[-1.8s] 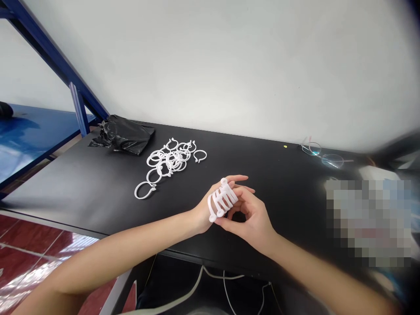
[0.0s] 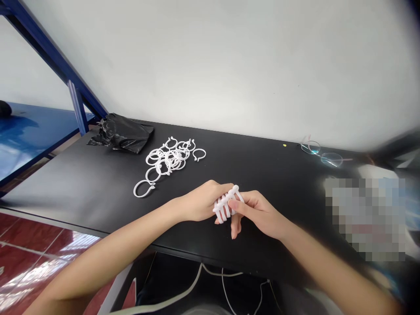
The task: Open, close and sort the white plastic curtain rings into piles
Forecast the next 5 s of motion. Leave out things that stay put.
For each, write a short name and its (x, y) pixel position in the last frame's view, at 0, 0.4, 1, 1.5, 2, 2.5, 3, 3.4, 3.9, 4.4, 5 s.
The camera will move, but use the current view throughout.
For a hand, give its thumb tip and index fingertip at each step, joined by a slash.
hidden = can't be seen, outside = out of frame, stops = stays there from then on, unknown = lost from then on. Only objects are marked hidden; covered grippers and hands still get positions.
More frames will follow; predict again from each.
bunch of white curtain rings: (227, 204) (227, 203) (224, 198) (225, 200) (228, 190) (232, 196) (235, 195) (238, 197) (245, 185) (241, 193) (244, 190)
left hand: (230, 204)/(233, 208) (230, 204)/(232, 207) (217, 195)/(222, 200) (229, 197)/(221, 202) (222, 190)/(219, 198) (228, 199)/(217, 206) (229, 192)/(220, 200) (234, 192)/(224, 206) (231, 182)/(237, 187) (228, 188)/(231, 185) (233, 187)/(220, 201)
right hand: (229, 201)/(220, 219) (227, 205)/(227, 217) (233, 192)/(234, 205) (241, 195)/(244, 216) (231, 195)/(230, 204) (240, 198)/(243, 220) (242, 191)/(249, 214) (247, 194)/(251, 217) (250, 182)/(244, 199) (224, 200)/(227, 213) (233, 195)/(237, 218)

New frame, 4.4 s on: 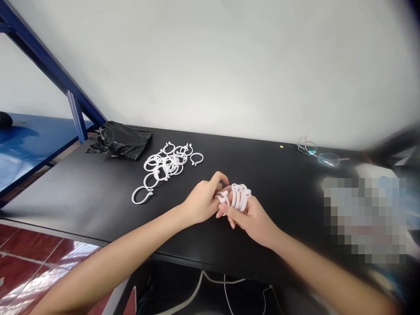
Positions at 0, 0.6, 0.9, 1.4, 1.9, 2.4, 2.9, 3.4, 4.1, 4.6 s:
bunch of white curtain rings: (237, 197) (240, 194) (246, 179) (232, 179) (237, 179) (244, 183) (237, 184) hidden hidden hidden
pile of white curtain rings: (167, 163) (167, 163) (167, 163) (171, 163) (212, 174) (215, 175) (225, 174) (222, 170) stops
white plastic curtain ring: hidden hidden hidden hidden hidden hidden hidden hidden (193, 179) (183, 188)
left hand: (225, 192)/(227, 188) (229, 191)/(216, 205) (197, 179)/(196, 174) (169, 146)/(173, 144) (228, 153)/(231, 150) (196, 197)/(196, 164) (224, 193)/(230, 163) (222, 181)/(222, 160) (197, 167)/(193, 166) (188, 180)/(184, 186)
right hand: (220, 204)/(223, 218) (229, 199)/(234, 223) (230, 188)/(231, 191) (236, 181)/(235, 182) (241, 176)/(239, 180) (237, 180)/(241, 167) (224, 185)/(229, 164) (238, 161)/(236, 161) (249, 159)/(245, 159) (256, 169)/(250, 168)

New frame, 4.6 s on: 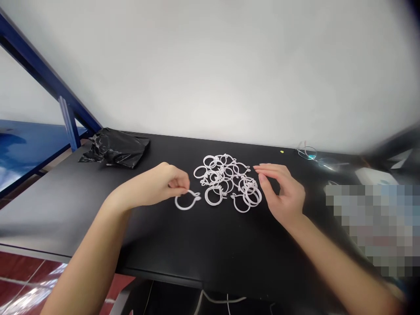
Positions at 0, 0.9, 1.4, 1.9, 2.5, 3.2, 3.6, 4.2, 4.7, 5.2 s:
white plastic curtain ring: (186, 200) (229, 222) (227, 223) (182, 171) (173, 183) (169, 184) (169, 184) (169, 184) (169, 184) (161, 189)
white plastic curtain ring: hidden hidden hidden (201, 212) (214, 212) (221, 212) (220, 219) (179, 165) (173, 173) (166, 180)
white plastic curtain ring: hidden hidden hidden hidden hidden hidden hidden hidden (215, 206) (223, 201)
left hand: (191, 191)/(187, 197) (243, 226)/(239, 221) (237, 219)/(235, 221) (195, 172)/(186, 166) (187, 171)/(182, 167) (229, 191)/(208, 210) (237, 220)/(233, 212) (194, 159)/(184, 161) (186, 170)/(177, 171) (176, 181)/(173, 181)
right hand: (261, 178)/(256, 177) (246, 222)/(242, 223) (244, 223)/(240, 222) (207, 248)/(199, 220) (224, 225)/(217, 229) (239, 210)/(233, 203) (236, 220)/(230, 217) (222, 217)/(216, 206) (222, 213)/(213, 213) (229, 207)/(222, 212)

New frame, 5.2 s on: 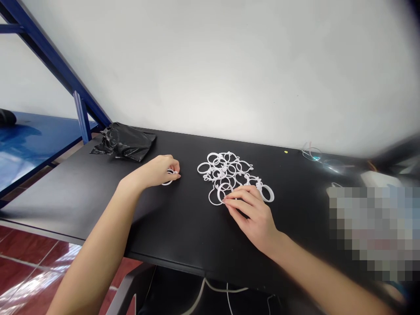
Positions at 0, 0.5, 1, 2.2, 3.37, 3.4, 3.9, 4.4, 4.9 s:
white plastic curtain ring: (225, 194) (224, 194) (220, 199) (171, 170) (166, 168) stops
white plastic curtain ring: hidden hidden hidden (219, 204) (221, 200) (221, 200) (232, 206) (177, 151) (170, 161)
left hand: (180, 175)/(177, 175) (234, 197)/(232, 184) (238, 213)/(227, 196) (180, 160)/(171, 166) (230, 183)/(231, 196) (230, 183)/(231, 196) (235, 208)/(229, 209) (187, 152)/(181, 154) (186, 161)/(181, 164)
right hand: (230, 201)/(223, 206) (230, 204)/(221, 206) (233, 208)/(231, 208) (221, 211)/(218, 214) (234, 203)/(231, 203) (234, 204)/(231, 202) (234, 208)/(232, 212) (241, 199)/(237, 194) (241, 198)/(235, 197)

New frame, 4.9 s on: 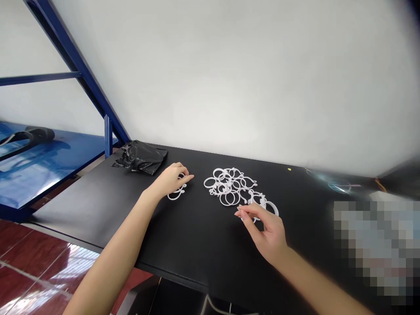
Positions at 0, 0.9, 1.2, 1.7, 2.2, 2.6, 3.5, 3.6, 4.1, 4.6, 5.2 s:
white plastic curtain ring: hidden (227, 198) (231, 207) (232, 211) (204, 179) (178, 170) (182, 173) stops
white plastic curtain ring: hidden (217, 212) (217, 212) (217, 212) (217, 212) (217, 212) (219, 210) (227, 207) (238, 203) (230, 217) (189, 172)
left hand: (194, 176)/(189, 178) (232, 207)/(233, 189) (236, 217)/(241, 201) (238, 221)/(242, 207) (210, 179)/(211, 175) (185, 174)/(183, 173) (222, 221)/(222, 206) (227, 216)/(230, 205) (231, 196)/(243, 202) (234, 220)/(230, 217) (199, 172)/(192, 173)
right hand: (244, 213)/(239, 211) (242, 210)/(239, 199) (242, 215)/(239, 206) (243, 213)/(240, 213) (243, 212)/(237, 204) (242, 213)/(236, 212) (242, 211)/(236, 210) (239, 214)/(236, 208) (247, 209)/(244, 207) (236, 223)/(231, 222) (242, 217)/(238, 206)

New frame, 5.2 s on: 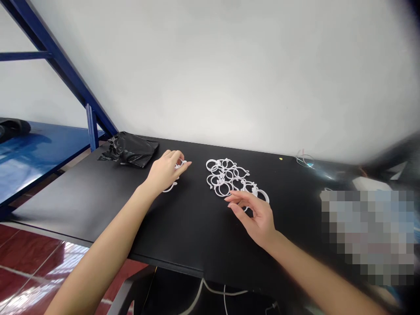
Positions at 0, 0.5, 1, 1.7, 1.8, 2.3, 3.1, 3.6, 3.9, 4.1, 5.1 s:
white plastic curtain ring: hidden (214, 180) (215, 182) (224, 189) (224, 189) (218, 188) (221, 193) (224, 204) (199, 176) (189, 174) (185, 177)
left hand: (191, 163)/(184, 164) (194, 167)/(194, 165) (218, 189)/(219, 190) (219, 183)/(222, 192) (218, 182)/(222, 191) (215, 176)/(218, 187) (219, 181)/(225, 183) (225, 198)/(225, 208) (212, 183)/(206, 179) (202, 180)/(196, 173) (220, 192)/(220, 178)
right hand: (234, 206)/(230, 195) (237, 202)/(232, 199) (236, 202)/(230, 201) (235, 196)/(233, 186) (237, 194)/(233, 187) (243, 188)/(243, 176) (233, 201)/(227, 200) (228, 208)/(223, 211) (230, 205)/(230, 188) (231, 203)/(230, 191) (234, 200)/(229, 199)

